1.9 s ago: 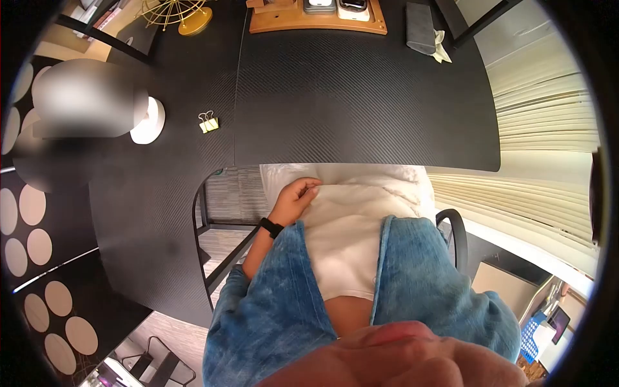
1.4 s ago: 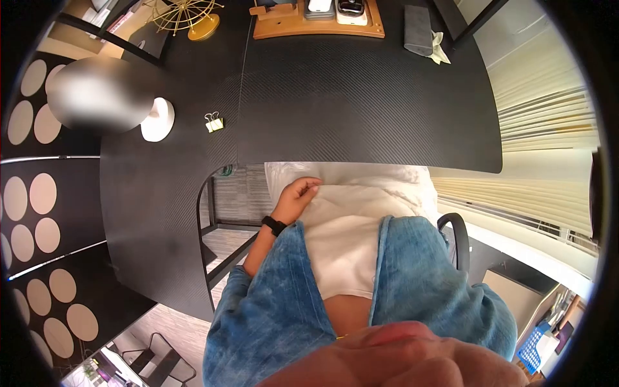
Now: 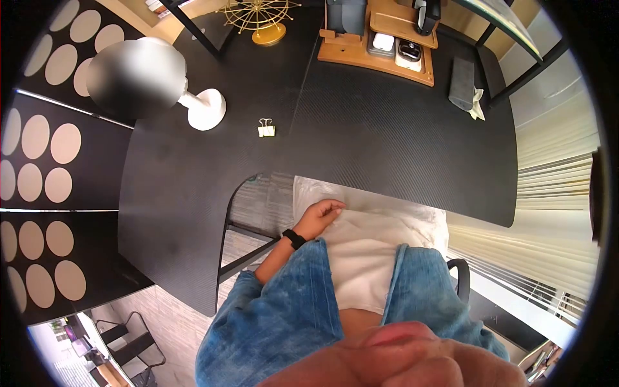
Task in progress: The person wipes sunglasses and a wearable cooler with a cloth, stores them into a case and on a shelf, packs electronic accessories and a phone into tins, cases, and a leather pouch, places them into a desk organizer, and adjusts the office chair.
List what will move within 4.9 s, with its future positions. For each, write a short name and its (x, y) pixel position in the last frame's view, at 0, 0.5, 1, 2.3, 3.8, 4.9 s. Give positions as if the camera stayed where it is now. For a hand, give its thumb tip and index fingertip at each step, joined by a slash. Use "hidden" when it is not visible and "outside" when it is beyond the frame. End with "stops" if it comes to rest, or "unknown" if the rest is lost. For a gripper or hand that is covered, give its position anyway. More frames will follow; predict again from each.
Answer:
left hand: (340, 212)/(344, 207) (341, 212)/(345, 206) (311, 229)/(313, 221) unknown
right hand: (452, 256)/(452, 253) (466, 214)/(466, 210) (466, 242)/(465, 238) (438, 279)/(435, 274) (460, 285)/(458, 278) (423, 216)/(417, 209)

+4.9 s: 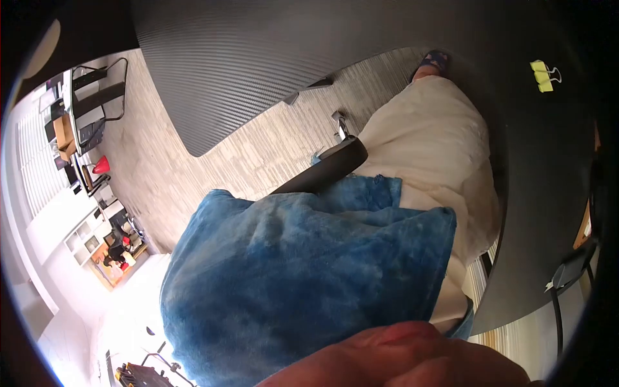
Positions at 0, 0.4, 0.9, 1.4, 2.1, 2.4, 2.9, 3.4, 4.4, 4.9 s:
right hand: (460, 255)/(462, 242) (460, 268)/(464, 255) (458, 258)/(462, 242) (459, 250)/(463, 240) (458, 241)/(459, 231) (456, 246)/(457, 237) (440, 291)/(446, 289) (423, 251)/(428, 247) (416, 274)/(417, 271) (398, 305)/(401, 307)

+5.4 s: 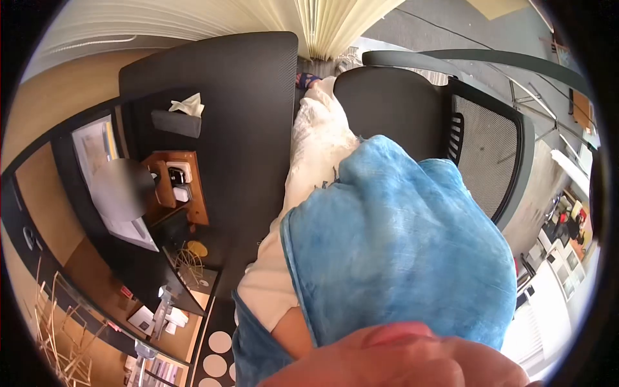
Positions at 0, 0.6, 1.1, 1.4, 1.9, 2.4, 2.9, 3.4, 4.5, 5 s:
black mesh-back office chair: (421, 116) (421, 116) (421, 116) (421, 116) (415, 122) (427, 155) (432, 146) hidden (412, 232) (412, 232)
left hand: (293, 225)/(288, 215) (295, 208)/(293, 197) (290, 198)/(290, 187) (286, 193)/(286, 180) (281, 179)/(280, 167) (284, 177)/(285, 166) (277, 207)/(275, 191) (311, 243)/(301, 230) (278, 170)/(269, 164) (376, 168)/(373, 163)
right hand: (361, 149)/(375, 140) (389, 171)/(399, 165) (389, 175)/(396, 170) (401, 77)/(409, 48) (421, 102)/(420, 89) (447, 145)/(447, 131) (444, 135)/(445, 126) (390, 68)/(387, 68) (265, 158)/(263, 155) (268, 170)/(268, 165)

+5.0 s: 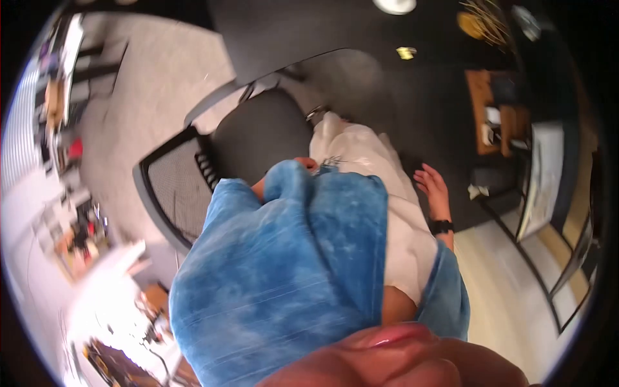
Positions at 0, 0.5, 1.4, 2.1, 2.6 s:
black mesh-back office chair: (237, 150) (246, 162) (247, 189) stops
left hand: (320, 173)/(320, 167) (306, 201)/(295, 198) (304, 243)/(294, 247) (273, 174)/(244, 185) (277, 182)/(252, 189)
right hand: (426, 174)/(423, 166) (391, 197)/(385, 188) (375, 198)/(373, 190) (310, 122)/(313, 121) (289, 106)/(295, 99)

